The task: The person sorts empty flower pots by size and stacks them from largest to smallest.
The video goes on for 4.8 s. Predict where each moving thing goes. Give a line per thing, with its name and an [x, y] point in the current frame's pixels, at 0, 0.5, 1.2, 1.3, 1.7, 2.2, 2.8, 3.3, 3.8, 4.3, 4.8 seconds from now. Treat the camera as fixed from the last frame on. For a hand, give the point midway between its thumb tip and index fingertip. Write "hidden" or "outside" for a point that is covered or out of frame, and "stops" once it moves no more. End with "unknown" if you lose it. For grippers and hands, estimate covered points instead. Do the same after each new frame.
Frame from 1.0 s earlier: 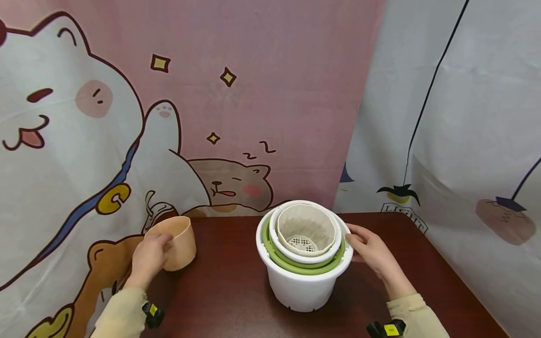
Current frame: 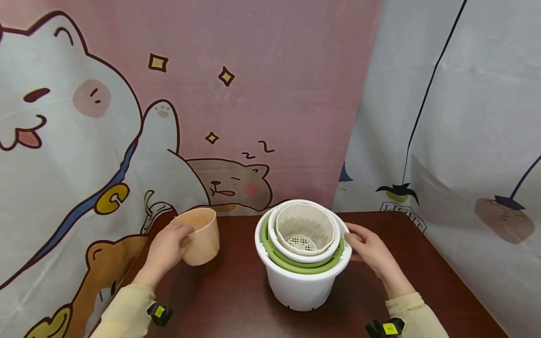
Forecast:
small peach-colored flower pot: [197, 236] [206, 227] [218, 208] [220, 205] [230, 192] [257, 181] [288, 186] [307, 200] [308, 212] [308, 217] [309, 219]
left hand: [197, 237] [205, 230] [217, 217] [219, 214] [228, 202] [248, 196] [278, 202] [297, 215] [302, 222] [302, 228] [303, 233]

